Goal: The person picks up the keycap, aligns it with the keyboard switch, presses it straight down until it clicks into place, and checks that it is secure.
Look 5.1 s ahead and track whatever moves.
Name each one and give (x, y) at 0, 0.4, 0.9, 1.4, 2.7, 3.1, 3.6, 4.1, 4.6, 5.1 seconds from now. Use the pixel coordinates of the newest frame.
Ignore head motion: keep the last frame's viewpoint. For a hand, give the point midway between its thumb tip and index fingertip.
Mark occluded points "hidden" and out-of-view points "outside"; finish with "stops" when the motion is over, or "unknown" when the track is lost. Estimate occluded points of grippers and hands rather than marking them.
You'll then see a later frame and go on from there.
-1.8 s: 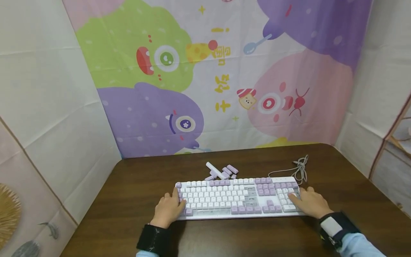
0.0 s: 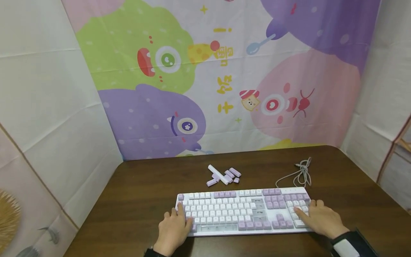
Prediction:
white and purple keyboard: (245, 211) (245, 218) (246, 224) (247, 228) stops
left hand: (185, 207) (185, 216) (183, 223) (182, 227) (177, 215) (186, 179) (205, 169) (209, 170) stops
right hand: (297, 202) (300, 207) (302, 212) (304, 215) (306, 220) (308, 230) stops

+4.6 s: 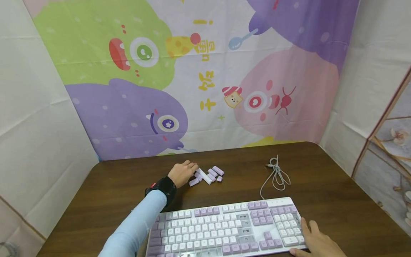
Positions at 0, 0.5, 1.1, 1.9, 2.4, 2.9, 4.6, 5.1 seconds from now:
white spacebar keycap: (203, 175) (203, 175) (202, 174) (198, 183) (200, 208) (198, 232) (197, 255) (198, 255)
left hand: (194, 168) (193, 169) (191, 171) (188, 182) (189, 205) (186, 228) (187, 248) (189, 252)
right hand: (289, 228) (289, 229) (289, 229) (290, 229) (290, 230) (274, 227) (206, 256) unknown

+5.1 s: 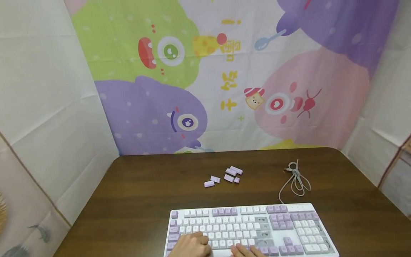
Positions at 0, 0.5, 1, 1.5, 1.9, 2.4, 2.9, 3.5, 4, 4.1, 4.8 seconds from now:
left hand: (207, 249) (207, 250) (206, 249) (201, 240) (185, 233) (179, 218) (192, 187) (213, 175) (213, 176) (214, 176) (220, 176)

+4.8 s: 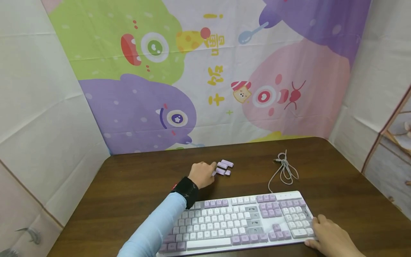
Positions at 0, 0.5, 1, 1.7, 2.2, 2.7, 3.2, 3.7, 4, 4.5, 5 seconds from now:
purple numpad keycap: (214, 173) (228, 183) (261, 198) (312, 219) (317, 222) (317, 226) stops
left hand: (211, 170) (226, 182) (257, 200) (302, 223) (302, 223) (303, 238) (308, 239) (310, 237) (309, 237) (309, 239) (310, 240)
right hand: (302, 227) (302, 227) (301, 227) (301, 213) (309, 218) stops

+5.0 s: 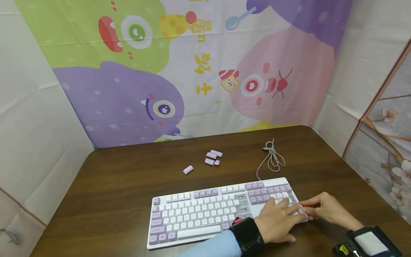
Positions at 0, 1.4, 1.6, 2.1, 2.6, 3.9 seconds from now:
left hand: (295, 224) (292, 222) (292, 224) (292, 225) (294, 224) (188, 167)

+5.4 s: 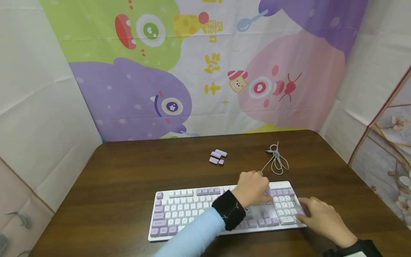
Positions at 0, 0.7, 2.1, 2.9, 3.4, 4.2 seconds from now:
purple numpad keycap: (260, 174) (296, 195) (297, 198) stops
left hand: (261, 192) (285, 195) (285, 203) (284, 209) (285, 208) (280, 196)

